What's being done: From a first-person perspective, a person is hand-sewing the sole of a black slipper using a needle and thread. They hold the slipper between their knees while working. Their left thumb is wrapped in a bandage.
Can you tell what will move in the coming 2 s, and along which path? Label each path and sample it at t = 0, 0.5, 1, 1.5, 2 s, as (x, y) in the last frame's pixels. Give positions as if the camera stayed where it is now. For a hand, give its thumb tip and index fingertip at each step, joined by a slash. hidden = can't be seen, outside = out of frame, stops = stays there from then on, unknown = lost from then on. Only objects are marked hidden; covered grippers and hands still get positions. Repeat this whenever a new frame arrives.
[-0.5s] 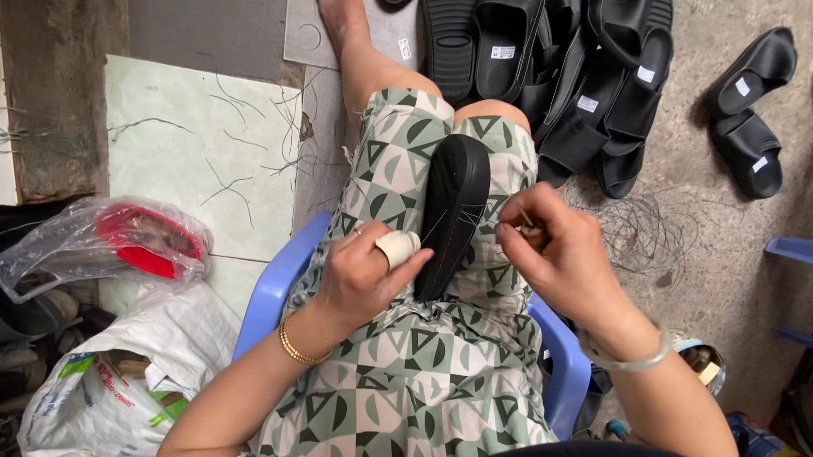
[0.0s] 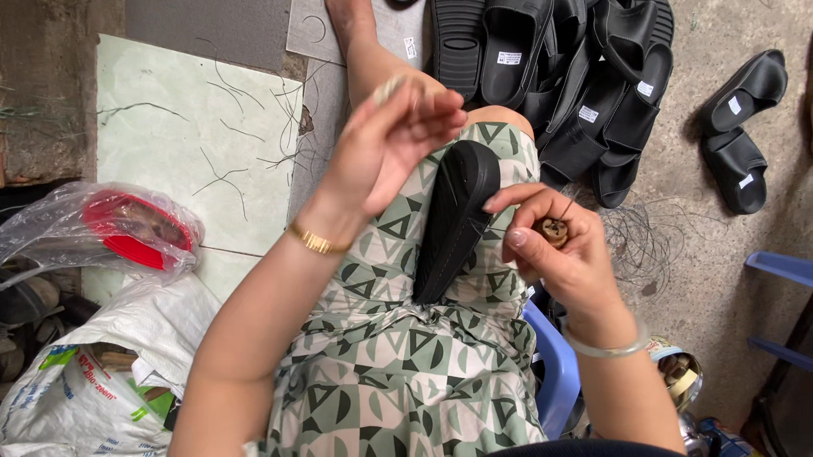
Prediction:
wooden-handled sewing awl: (554, 230) (555, 230) (544, 224) (534, 219) (528, 220)
left hand: (414, 92)/(421, 116) (380, 23)/(367, 48) (465, 254)/(471, 149) (477, 256)/(484, 151) (439, 215)/(422, 217)
right hand: (506, 241)/(513, 244) (515, 231)/(523, 228) (521, 265)/(496, 216) (524, 239)/(502, 212) (504, 245)/(515, 226)

